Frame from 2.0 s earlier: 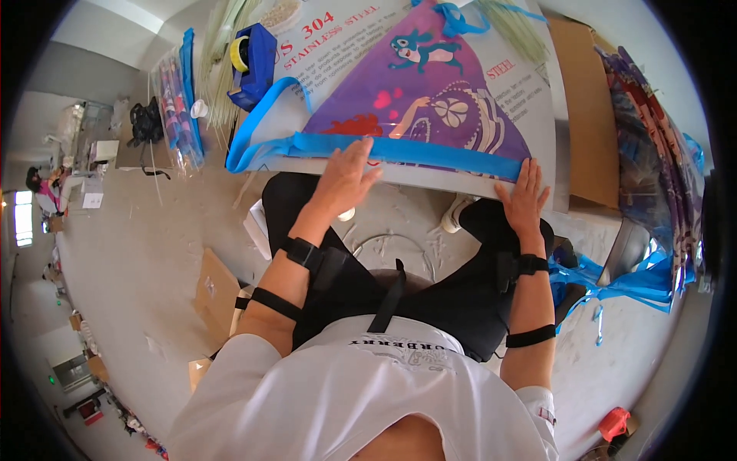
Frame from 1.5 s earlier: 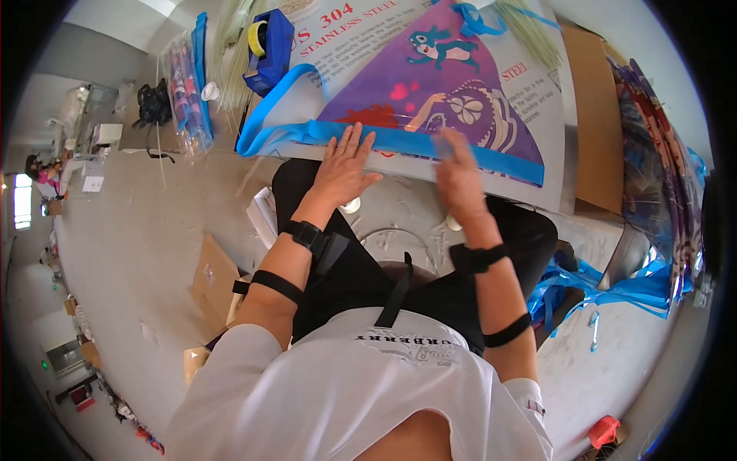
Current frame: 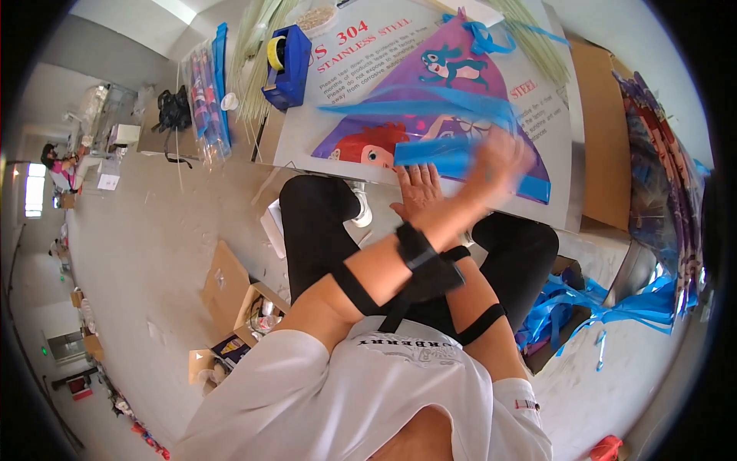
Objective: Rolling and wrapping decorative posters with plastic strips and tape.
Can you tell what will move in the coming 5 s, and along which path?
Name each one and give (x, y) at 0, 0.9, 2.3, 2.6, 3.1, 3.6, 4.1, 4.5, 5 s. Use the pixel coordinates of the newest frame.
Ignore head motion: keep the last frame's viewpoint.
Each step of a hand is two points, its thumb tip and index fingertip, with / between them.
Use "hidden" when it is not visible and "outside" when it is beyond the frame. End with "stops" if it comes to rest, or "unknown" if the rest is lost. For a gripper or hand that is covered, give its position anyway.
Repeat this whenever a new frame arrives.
wide blue plastic strips: (443, 153) (456, 175) (457, 166) (456, 161) (477, 174) (471, 173) (471, 173) (462, 173) (462, 172)
left hand: (506, 166)/(505, 149) (399, 163)/(392, 140) unknown
right hand: (398, 205)/(403, 163) (401, 206)/(404, 170) (465, 182)/(472, 171) (459, 153)/(464, 147) (456, 159)/(459, 150) (524, 193)/(523, 187) (525, 191)/(538, 186) (522, 192)/(536, 185) (539, 224)/(551, 213)

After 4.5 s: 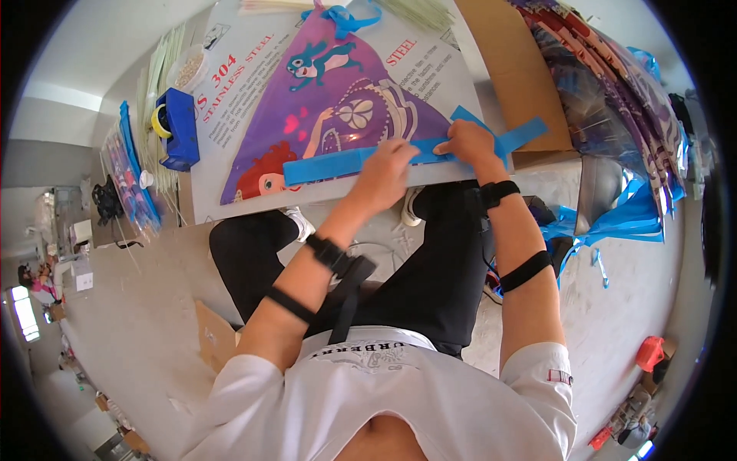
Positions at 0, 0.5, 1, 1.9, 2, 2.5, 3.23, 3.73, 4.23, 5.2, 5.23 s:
left hand: (401, 165)/(411, 150) (442, 143)/(432, 149) (426, 151)/(419, 146) (299, 169)/(300, 169) (287, 172)/(287, 169) (296, 193)/(296, 175) (298, 184)/(298, 168) (296, 156)/(296, 146) (294, 156)/(291, 154) (305, 152)/(293, 134) (305, 148)/(291, 127)
right hand: (437, 153)/(451, 139) (462, 180)/(473, 163) (424, 186)/(429, 183) (442, 150)/(452, 145) (442, 146)/(448, 143) (440, 164)/(432, 151) (424, 164)/(414, 142) (416, 126)/(426, 127) (438, 135)/(446, 125) (408, 157)/(417, 118) (413, 155)/(425, 116)

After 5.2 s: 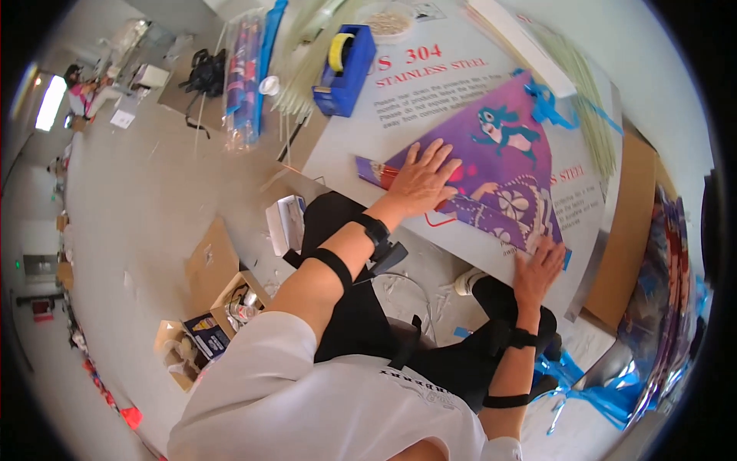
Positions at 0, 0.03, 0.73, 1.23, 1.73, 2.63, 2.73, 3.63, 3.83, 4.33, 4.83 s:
thin pale rod: hidden hidden hidden hidden (311, 80) (474, 157) (474, 151) (463, 205) stops
left hand: (450, 190)/(453, 168) (453, 188)/(456, 161) (416, 174)/(426, 152) (316, 98)/(313, 97) (308, 100)/(309, 93) (434, 149)/(438, 143) (436, 148)/(440, 145) (436, 193)/(441, 190) (434, 194)/(437, 192) (325, 92)/(318, 81) (321, 75)/(318, 74)
right hand: (515, 253)/(545, 232) (519, 255)/(550, 235) (470, 247)/(489, 216) (469, 246)/(490, 217) (470, 249)/(490, 218) (459, 241)/(481, 212) (457, 240)/(479, 210) (477, 245)/(504, 222) stops

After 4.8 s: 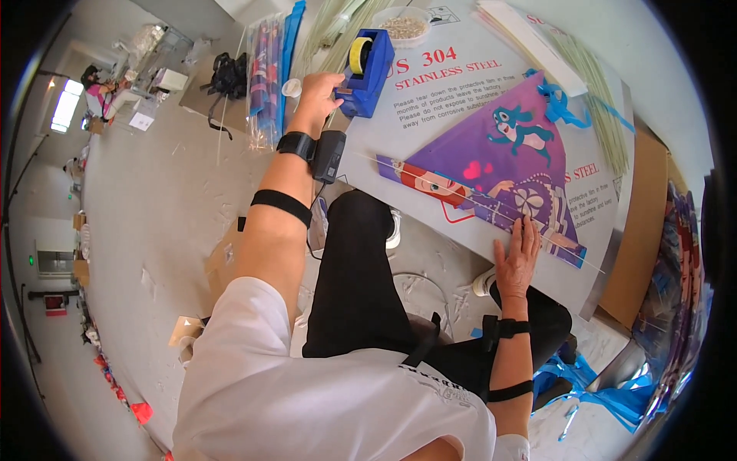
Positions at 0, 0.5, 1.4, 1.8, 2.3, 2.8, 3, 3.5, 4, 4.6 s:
purple cartoon kite sheet: (509, 173) (510, 173) (510, 170) (509, 171) (507, 167) (502, 181) (503, 180) (504, 179) (503, 179) (509, 194)
thin pale rod: (482, 205) (482, 204) (501, 213) (501, 214) (497, 212) (489, 231) (488, 231) (489, 230) stops
left hand: (342, 77)/(339, 76) (347, 113)/(346, 112) (493, 205)/(500, 193) (493, 232)/(508, 207) (464, 226)/(478, 201) (419, 174)/(411, 154) (414, 174)/(414, 157) (416, 172)/(413, 157) (416, 173)/(415, 164) (411, 171)/(413, 162)

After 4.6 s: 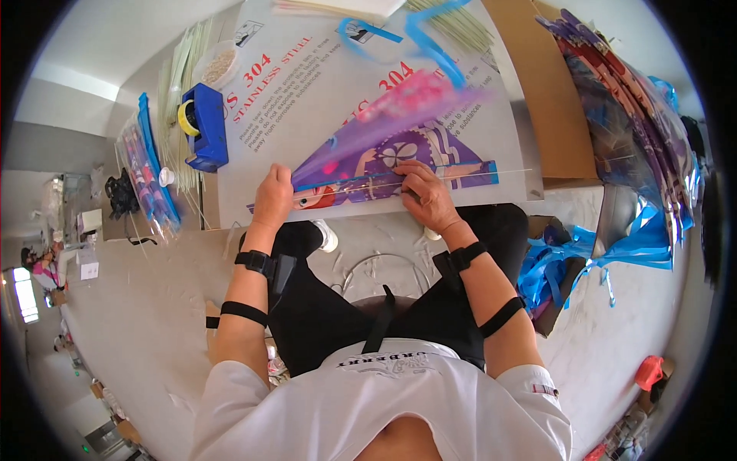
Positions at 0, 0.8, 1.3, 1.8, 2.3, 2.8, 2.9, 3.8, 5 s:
purple cartoon kite sheet: (380, 144) (386, 157) (387, 157) (373, 141) (371, 138) (389, 162) (390, 168) (386, 161) (392, 171)
narrow blue plastic ribbons: (428, 46) (428, 46) (428, 46) (459, 79) (485, 101) (427, 136) (419, 138) (333, 151) (356, 160)
thin pale rod: (386, 186) (390, 185) (391, 184) (405, 186) (425, 178) (396, 184) stops
left hand: (288, 183)/(283, 176) (293, 186)/(295, 178) (266, 191)/(270, 186) (463, 130)/(478, 116) (464, 139)/(472, 133) (328, 155)/(329, 154) (295, 151)/(296, 149) (202, 200)/(201, 173) (429, 152)/(418, 149)
right hand: (406, 193)/(409, 187) (410, 186)/(417, 149) (410, 184)/(419, 145) (406, 184)/(415, 151) (408, 180)/(414, 147) (402, 184)/(415, 154) (403, 184)/(417, 157) (400, 181)/(411, 146) (405, 184)/(419, 155)

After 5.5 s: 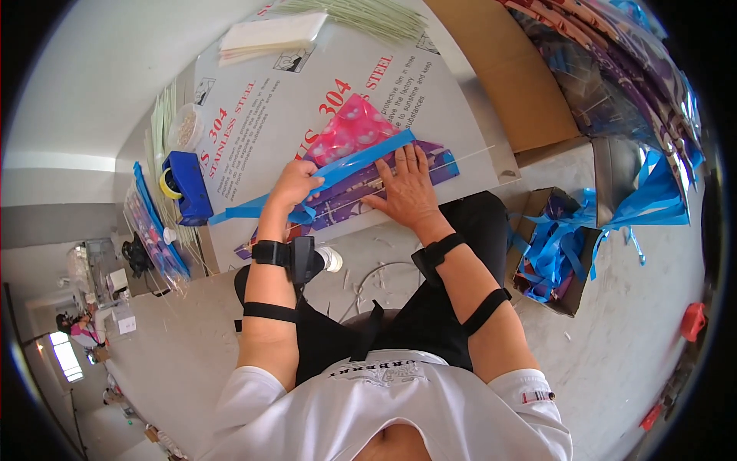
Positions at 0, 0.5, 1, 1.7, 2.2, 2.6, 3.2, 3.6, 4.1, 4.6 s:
narrow blue plastic ribbons: (334, 173) (340, 172) (328, 178) (306, 177) (306, 188) (316, 179) (313, 183) (312, 182) (319, 188) (317, 190)
left hand: (325, 182)/(321, 185) (323, 184)/(316, 187) (311, 189)/(306, 189) (260, 202)/(260, 194) (277, 199)/(268, 189) (306, 183)/(301, 183) (294, 190)/(288, 179) (291, 187)/(284, 185) (292, 203)/(285, 208) (288, 207)/(281, 210)
right hand: (365, 197)/(381, 157) (374, 181)/(397, 134) unknown

